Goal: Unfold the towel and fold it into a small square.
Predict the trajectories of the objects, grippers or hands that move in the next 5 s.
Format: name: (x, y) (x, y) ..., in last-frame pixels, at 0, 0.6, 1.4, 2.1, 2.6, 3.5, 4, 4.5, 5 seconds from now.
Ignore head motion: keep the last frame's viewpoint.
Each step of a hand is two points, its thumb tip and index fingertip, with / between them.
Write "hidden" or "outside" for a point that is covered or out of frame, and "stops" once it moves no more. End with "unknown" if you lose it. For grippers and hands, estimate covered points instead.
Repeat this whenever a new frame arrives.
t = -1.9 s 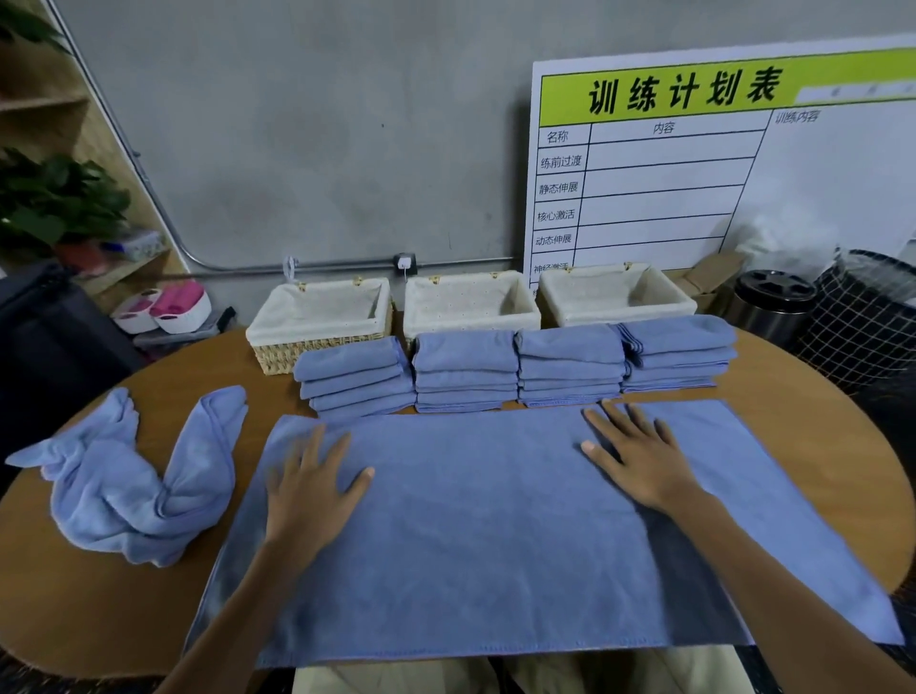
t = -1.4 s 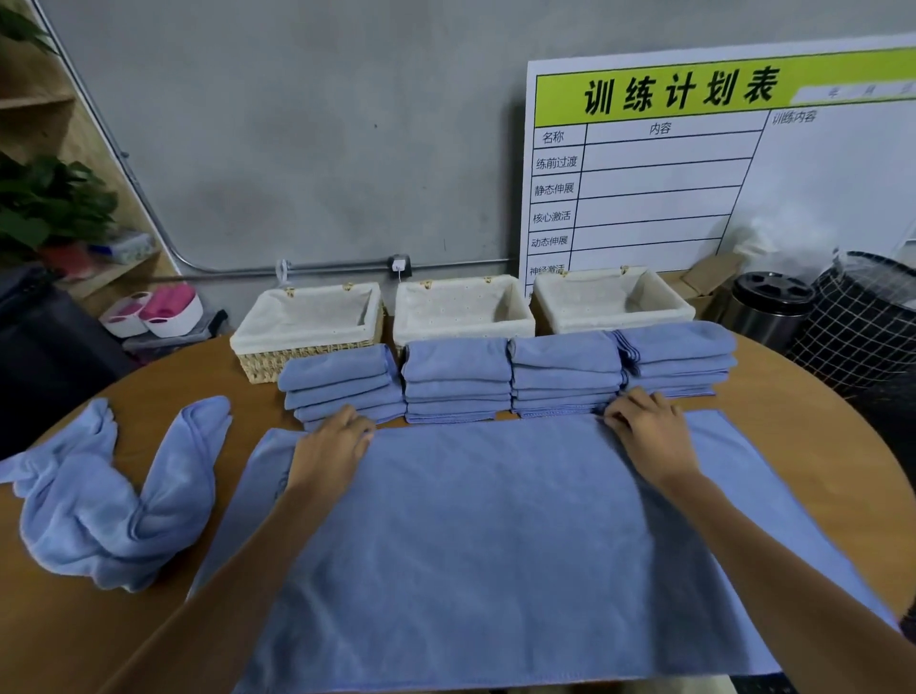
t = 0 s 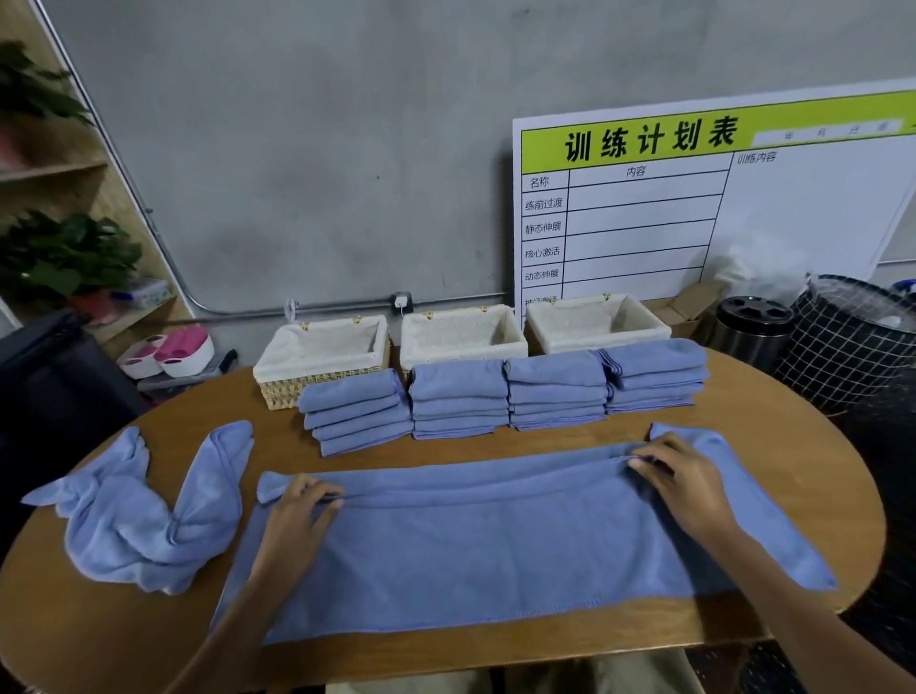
blue towel: (501, 537) (492, 531) (492, 513) (492, 516) (493, 509) (493, 509) (511, 521) (463, 515) (459, 496)
left hand: (335, 504)/(343, 497) (321, 559)/(330, 547) (306, 554)/(312, 542) (285, 546)/(282, 564) (349, 544)/(330, 495) (329, 529)/(323, 478) (554, 461)/(556, 448) (715, 455)/(713, 450) (716, 425)/(718, 408)
right hand: (638, 467)/(634, 466) (664, 517)/(662, 509) (661, 511)/(659, 506) (698, 521)/(717, 533) (635, 506)/(638, 468) (617, 481)/(620, 444) (721, 489)/(714, 484) (731, 480)/(746, 452) (754, 476)/(764, 486)

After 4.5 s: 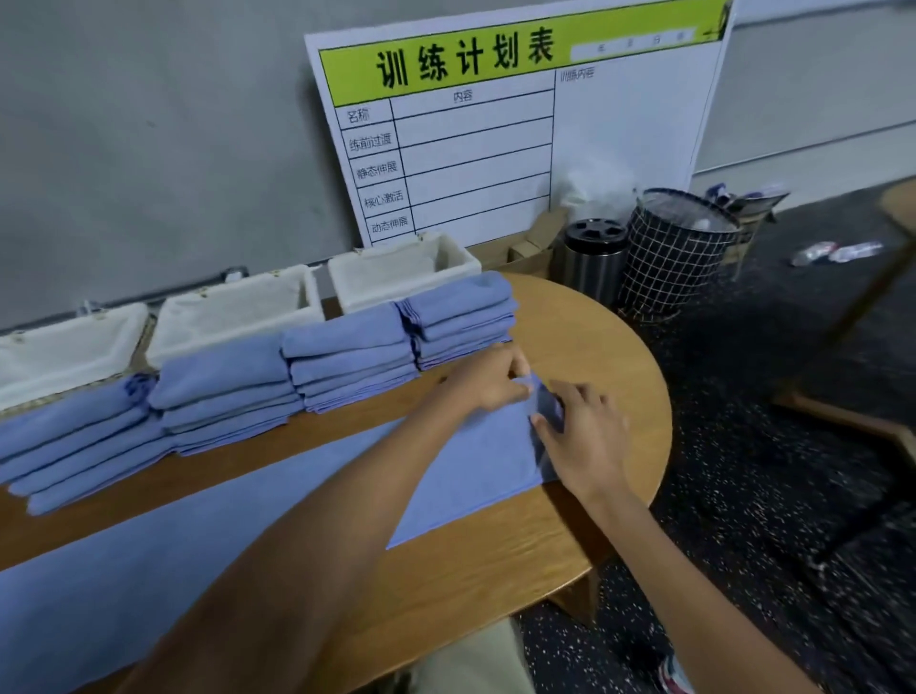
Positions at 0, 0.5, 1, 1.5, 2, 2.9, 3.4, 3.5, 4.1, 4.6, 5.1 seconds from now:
blue towel: (236, 541) (212, 524) (114, 563) (24, 637) (80, 612) (232, 538) (236, 537) (261, 530) (387, 500) (284, 530) (275, 540)
left hand: (527, 391)/(524, 387) (518, 361)/(519, 342) (426, 290)/(463, 309) outside/(8, 391) outside (148, 559)/(137, 498) (205, 479)/(217, 451) (307, 425)/(322, 402) (475, 390)/(478, 383) (249, 363)/(292, 400) (193, 479)/(224, 483)
right hand: (538, 416)/(552, 382) (554, 409)/(567, 416) (472, 387)/(483, 372) outside outside (286, 498)/(306, 436) (355, 480)/(377, 482) (376, 465)/(396, 467) (499, 420)/(509, 401) (331, 479)/(300, 447) (159, 572)/(205, 559)

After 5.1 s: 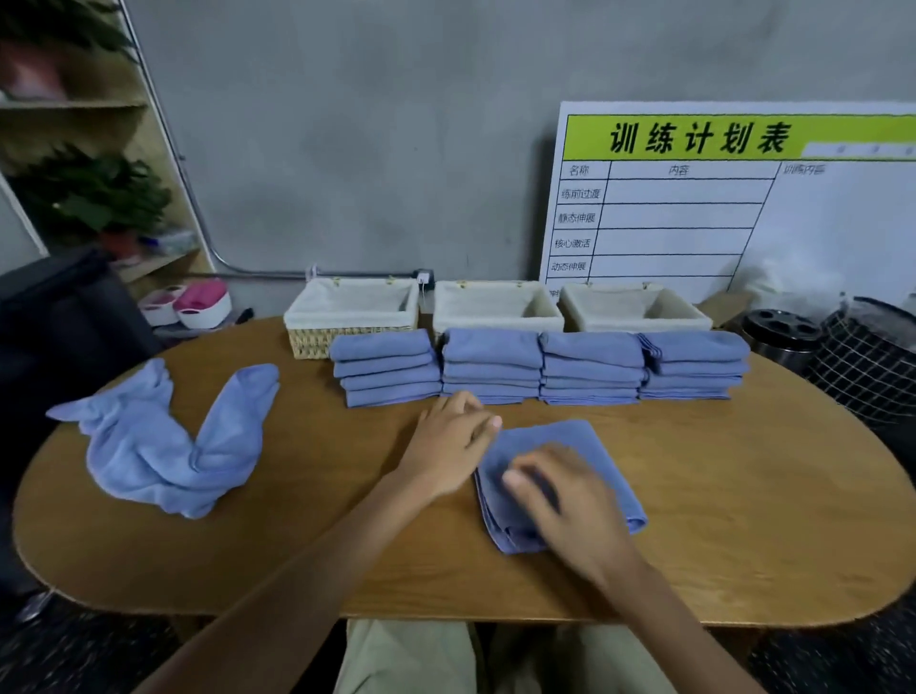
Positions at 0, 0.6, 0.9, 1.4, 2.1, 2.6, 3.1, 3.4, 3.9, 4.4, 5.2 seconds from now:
blue towel: (555, 484) (546, 489) (548, 495) (525, 454) (530, 477) (520, 451) (513, 451) (503, 452) (331, 446) (313, 437) (282, 409)
left hand: (497, 417)/(497, 429) (530, 483)/(515, 421) (522, 461)/(505, 442) (501, 399)/(502, 388) (502, 480)/(502, 447) (491, 473)/(493, 434) (514, 428)/(509, 410) (488, 435)/(486, 413) (303, 423)/(317, 408) (309, 433)/(308, 399) (297, 432)/(305, 399)
right hand: (512, 467)/(515, 475) (573, 475)/(602, 444) (586, 482)/(604, 471) (552, 403)/(554, 390) (578, 472)/(574, 446) (560, 466)/(555, 440) (520, 425)/(538, 427) (516, 430)/(535, 418) (369, 434)/(387, 433) (348, 423)/(359, 424) (390, 412)/(390, 412)

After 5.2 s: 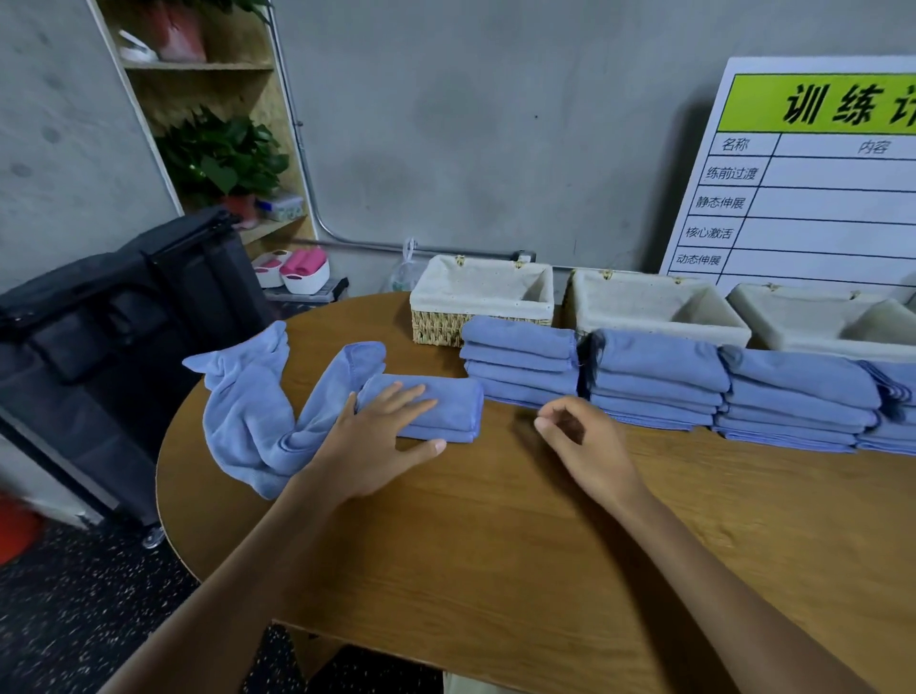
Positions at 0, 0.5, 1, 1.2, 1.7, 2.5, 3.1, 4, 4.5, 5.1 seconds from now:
blue towel: (422, 408) (398, 393) (417, 359) (427, 359) (432, 362) (420, 365) stops
blue towel with lettering: (275, 418) (275, 418) (275, 418) (275, 418) (275, 418) (435, 472) (530, 497) (630, 477) (693, 337) (703, 303)
left hand: (441, 438)/(438, 395) (418, 417)/(410, 383) (441, 384)/(430, 350) (457, 390)/(444, 353) (439, 377)/(439, 339) (538, 464)/(509, 493) (768, 436)/(714, 445) (794, 309)/(797, 278) outside outside/(567, 10)
right hand: (538, 425)/(538, 425) (545, 449)/(536, 425) (545, 451)/(536, 438) (545, 452)/(536, 438) (546, 451)/(536, 435) (573, 459)/(575, 485) (769, 423)/(760, 445) (787, 297)/(774, 312) outside outside

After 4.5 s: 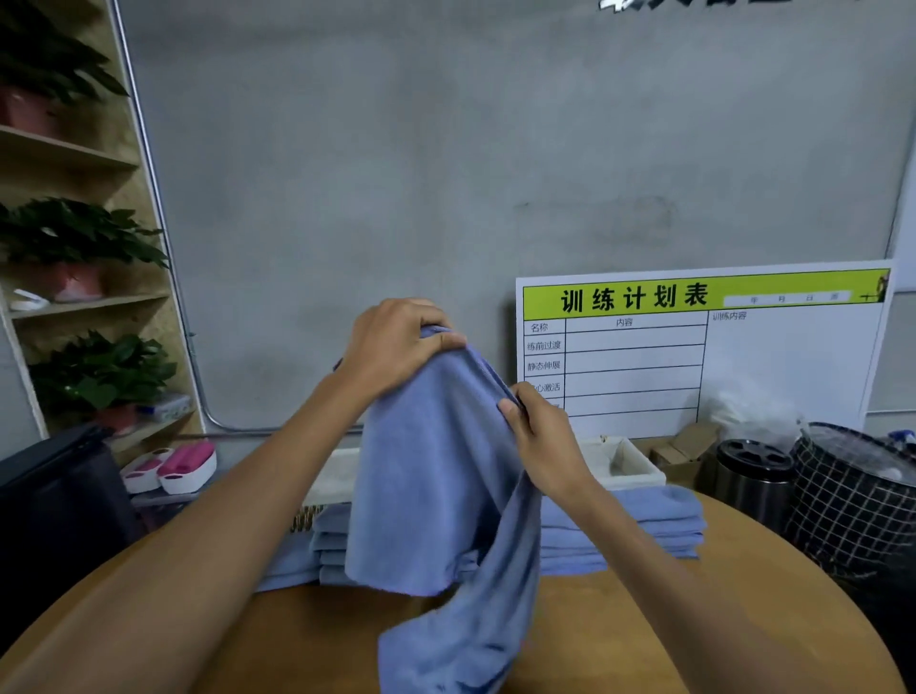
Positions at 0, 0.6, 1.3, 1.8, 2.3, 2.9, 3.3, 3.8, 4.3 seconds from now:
blue towel with lettering: (447, 508) (450, 488) (441, 490) (446, 467) (454, 594) outside outside outside outside
left hand: (461, 332)/(444, 340) (298, 339)/(299, 356) (295, 354)/(299, 363) (259, 378)/(263, 385) (269, 421)/(258, 436) (335, 578)/(329, 586) (363, 632)/(353, 602) (347, 587)/(348, 595) (359, 581)/(351, 578)
right hand: (505, 402)/(515, 421) (601, 399)/(596, 404) (649, 388)/(627, 384) (640, 372)/(630, 380) (647, 387)/(644, 389) (606, 560)/(609, 562) (611, 596)/(613, 595) (577, 568)/(588, 577) (569, 563)/(580, 572)

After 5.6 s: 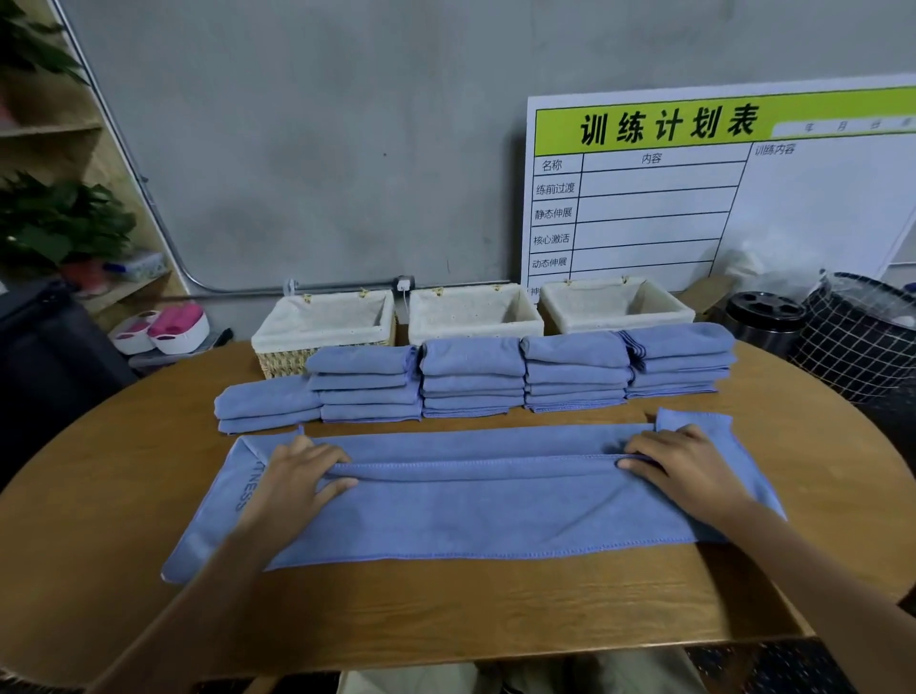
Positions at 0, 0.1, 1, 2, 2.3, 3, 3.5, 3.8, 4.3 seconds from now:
blue towel with lettering: (479, 497) (479, 490) (475, 478) stops
left hand: (354, 475)/(342, 474) (353, 465)/(343, 465) (336, 491)/(330, 482) (329, 478)/(332, 474) (356, 492)/(338, 449) (302, 483)/(281, 440) (300, 483)/(294, 458) (296, 478)/(297, 462) (521, 452)/(516, 449)
right hand: (625, 453)/(634, 461) (626, 440)/(635, 450) (660, 468)/(659, 468) (668, 471)/(679, 480) (617, 471)/(610, 429) (615, 471)/(614, 431) (616, 473)/(614, 429) (658, 471)/(653, 430) (695, 464)/(687, 444)

